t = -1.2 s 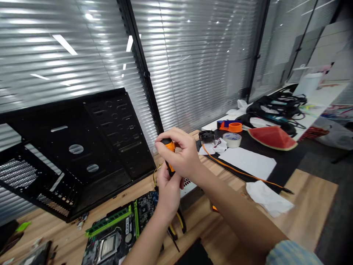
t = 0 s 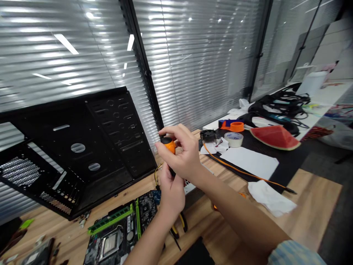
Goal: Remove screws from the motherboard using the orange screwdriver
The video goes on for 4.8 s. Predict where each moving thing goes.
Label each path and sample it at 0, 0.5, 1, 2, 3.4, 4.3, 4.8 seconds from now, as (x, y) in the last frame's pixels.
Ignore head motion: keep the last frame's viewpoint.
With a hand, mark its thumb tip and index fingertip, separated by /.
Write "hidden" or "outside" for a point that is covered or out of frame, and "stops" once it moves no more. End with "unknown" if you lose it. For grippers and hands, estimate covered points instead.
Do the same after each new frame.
orange and black screwdriver: (170, 155) (171, 159) (170, 159) (168, 161) (168, 166) stops
left hand: (184, 166)/(181, 165) (186, 166)/(177, 152) (177, 163)/(159, 138) (179, 168)/(160, 139) (157, 164)/(161, 144) (159, 165)/(162, 145) (161, 165)/(161, 144)
right hand: (159, 143)/(158, 137) (161, 142)/(164, 140) (159, 145)/(162, 140) (159, 151)/(165, 146) (164, 155)/(161, 153) (167, 154)/(164, 153) (169, 154)/(159, 149)

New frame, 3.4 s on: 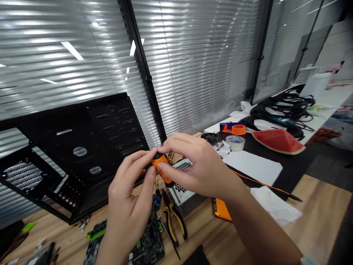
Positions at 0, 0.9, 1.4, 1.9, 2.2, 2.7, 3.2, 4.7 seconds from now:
left hand: (154, 170)/(158, 151) (156, 171)/(159, 151) (158, 172)/(158, 150) (156, 171)/(157, 150) (155, 171)/(157, 151) (156, 171)/(158, 151) (156, 170)/(159, 148) (163, 170)/(164, 149)
right hand: (161, 162)/(158, 159) (164, 161)/(161, 160) (166, 160)/(156, 156) (169, 160)/(154, 154) (168, 160)/(155, 157) (170, 161)/(156, 154) (171, 160)/(157, 153) (173, 161)/(162, 161)

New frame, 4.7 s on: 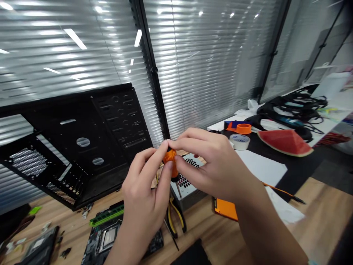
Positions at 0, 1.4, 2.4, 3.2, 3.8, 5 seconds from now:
right hand: (179, 156)/(167, 155) (174, 159)/(164, 152) (176, 160)/(167, 154) (176, 160)/(168, 155) (175, 160)/(165, 153) (175, 163)/(167, 152)

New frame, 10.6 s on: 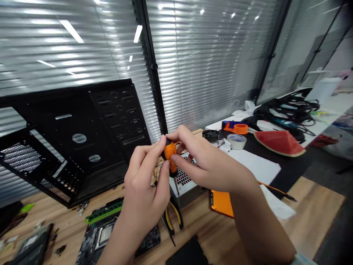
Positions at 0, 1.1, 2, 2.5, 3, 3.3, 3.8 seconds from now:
orange and black screwdriver: (172, 163) (172, 164) (172, 163) (173, 163) (175, 165) (176, 162) (173, 155)
right hand: (173, 157)/(166, 148) (171, 158)/(166, 147) (170, 156)/(167, 148) (173, 159)/(169, 149) (176, 158)/(173, 150) (176, 159)/(175, 150) (174, 155)/(169, 148)

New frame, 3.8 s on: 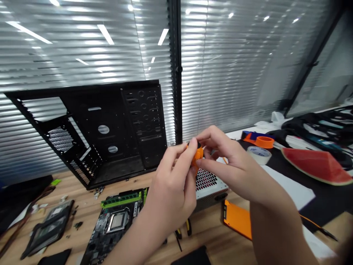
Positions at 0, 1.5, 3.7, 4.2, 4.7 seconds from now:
orange and black screwdriver: (197, 157) (197, 155) (194, 164) (195, 164) (189, 164)
right hand: (198, 157)/(194, 149) (195, 158)/(192, 151) (196, 148)/(189, 142) (191, 146)/(196, 146) (185, 148)/(187, 137)

